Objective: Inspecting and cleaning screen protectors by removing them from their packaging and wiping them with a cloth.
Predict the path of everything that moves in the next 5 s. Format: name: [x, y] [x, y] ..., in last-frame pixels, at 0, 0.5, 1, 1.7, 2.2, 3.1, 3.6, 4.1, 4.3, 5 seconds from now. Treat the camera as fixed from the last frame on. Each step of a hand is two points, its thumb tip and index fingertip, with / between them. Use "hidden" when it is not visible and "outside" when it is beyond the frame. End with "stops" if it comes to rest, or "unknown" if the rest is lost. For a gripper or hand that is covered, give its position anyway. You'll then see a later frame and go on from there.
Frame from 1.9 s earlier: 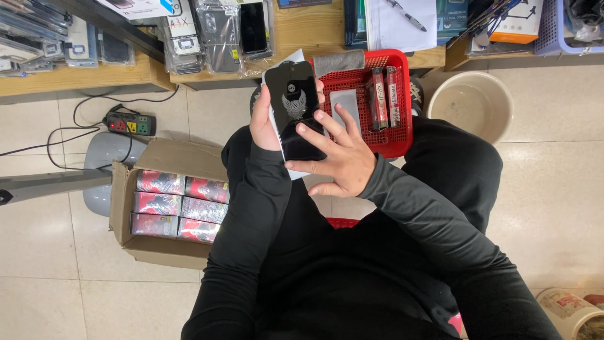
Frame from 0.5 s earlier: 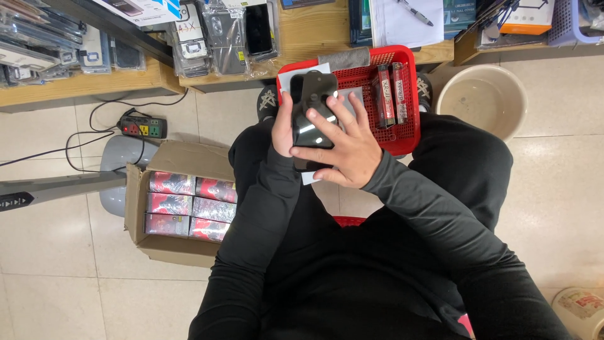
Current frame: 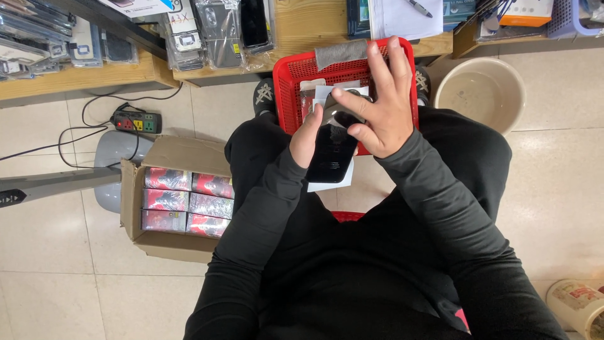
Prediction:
black screen protector with eagle logo: [335, 138] [312, 114] [330, 131] [327, 130] [325, 124] [282, 105] [294, 103] [317, 116] [305, 115] [311, 114]
white protective sleeve: [331, 146] [306, 123] [326, 141] [324, 137] [325, 132] [287, 111] [290, 110] [313, 122] [310, 123] [315, 123]
left hand: [314, 105]/[336, 96] [289, 86]/[325, 80] [310, 102]/[322, 91] [303, 102]/[337, 90] [296, 95]/[339, 89] [250, 82]/[291, 67] [252, 82]/[266, 48] [277, 90]/[304, 61] [265, 90]/[294, 62] [270, 86]/[297, 64]
right hand: [349, 137]/[332, 94] [319, 172]/[299, 128] [331, 150]/[313, 106] [349, 129]/[342, 79] [350, 127]/[346, 72] [332, 162]/[309, 119] [332, 191]/[304, 150] [345, 210]/[316, 170] [352, 202]/[328, 159] [346, 201]/[322, 160]

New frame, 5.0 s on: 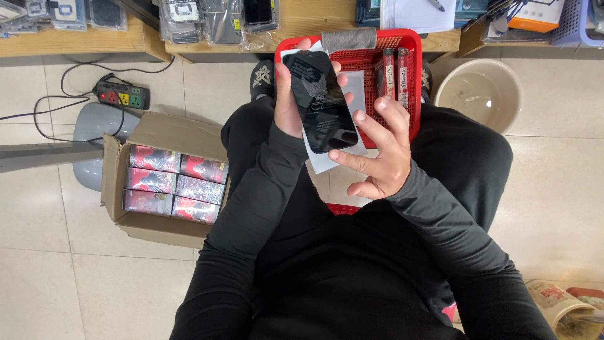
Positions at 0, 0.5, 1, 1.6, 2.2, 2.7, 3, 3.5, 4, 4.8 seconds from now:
black screen protector with eagle logo: [320, 101] [330, 103] [365, 131] [362, 122] [402, 110] [403, 112] [400, 110] [397, 109] [397, 112] [393, 109]
white protective sleeve: [323, 111] [316, 119] [346, 136] [348, 106] [325, 110] [335, 118] [337, 118] [337, 113] [339, 110] [339, 105]
left hand: [279, 68]/[309, 45] [302, 71]/[321, 46] [363, 128]/[373, 77] [378, 134]/[357, 62] [327, 103]/[336, 49] [336, 109]/[337, 85] [342, 111]/[350, 84] [347, 110]/[360, 76] [356, 102]/[364, 75] [359, 103]/[353, 67]
right hand: [354, 196]/[331, 152] [355, 194]/[326, 155] [384, 157]/[355, 118] [372, 117]/[378, 65] [440, 79]/[396, 58] [447, 83]/[396, 58] [443, 78]/[394, 59] [440, 77]/[385, 65] [441, 82]/[390, 64] [433, 79]/[389, 60]

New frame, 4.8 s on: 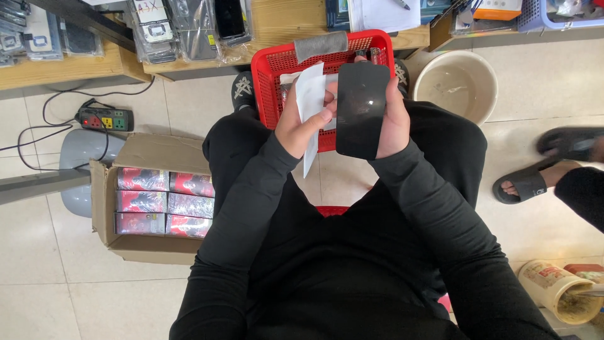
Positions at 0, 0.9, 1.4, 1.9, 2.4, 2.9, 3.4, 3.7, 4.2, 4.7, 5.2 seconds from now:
black screen protector with eagle logo: [361, 110] [322, 98] [311, 88] [308, 72] [316, 66] [318, 25] [300, 104] [313, 97] [326, 63] [352, 64] [367, 69]
white protective sleeve: [311, 111] [312, 142] [304, 128] [302, 120] [307, 108] [302, 64] [296, 147] [301, 145] [316, 114] [333, 105] [343, 109]
red plastic stool: [332, 211] [332, 211] [332, 211] [332, 211] [332, 211] [318, 203] [327, 201] [328, 201] [332, 197] stops
left hand: [329, 107]/[321, 73] [298, 111]/[329, 86] [281, 85]/[328, 82] [278, 52]/[333, 56] [287, 50]/[338, 48] [287, 13]/[343, 26] [274, 97]/[331, 105] [277, 86]/[340, 90] [279, 63]/[324, 49] [304, 61]/[334, 53] [323, 60]/[349, 40]
right hand: [394, 78]/[353, 64] [370, 95]/[349, 78] [346, 91]/[331, 89] [343, 33]/[328, 41] [328, 107]/[315, 112] [292, 184]/[303, 190] [299, 192]/[300, 198] [315, 156]/[310, 163] [364, 43]/[345, 46] [398, 4]/outside [415, 11]/outside

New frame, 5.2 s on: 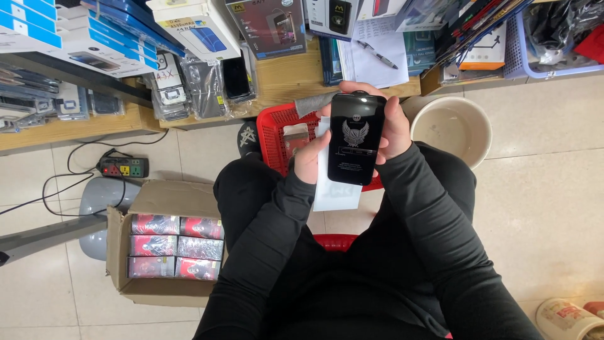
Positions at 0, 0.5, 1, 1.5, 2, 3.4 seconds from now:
black screen protector with eagle logo: [356, 138] [381, 114] [373, 113] [373, 114] [373, 115] [375, 94]
white protective sleeve: [337, 170] [315, 135] [314, 134] [316, 133] [324, 134] [319, 143]
left hand: [316, 128]/[339, 109] [308, 110]/[327, 101] [303, 106]/[322, 96] [304, 106]/[328, 97] [309, 107]/[325, 100] [313, 99]/[315, 99]
right hand: [393, 96]/[342, 83] [422, 75]/[370, 63] [416, 70]/[364, 63] [415, 67]/[363, 63] [417, 70]/[362, 68] [419, 37]/[366, 41]

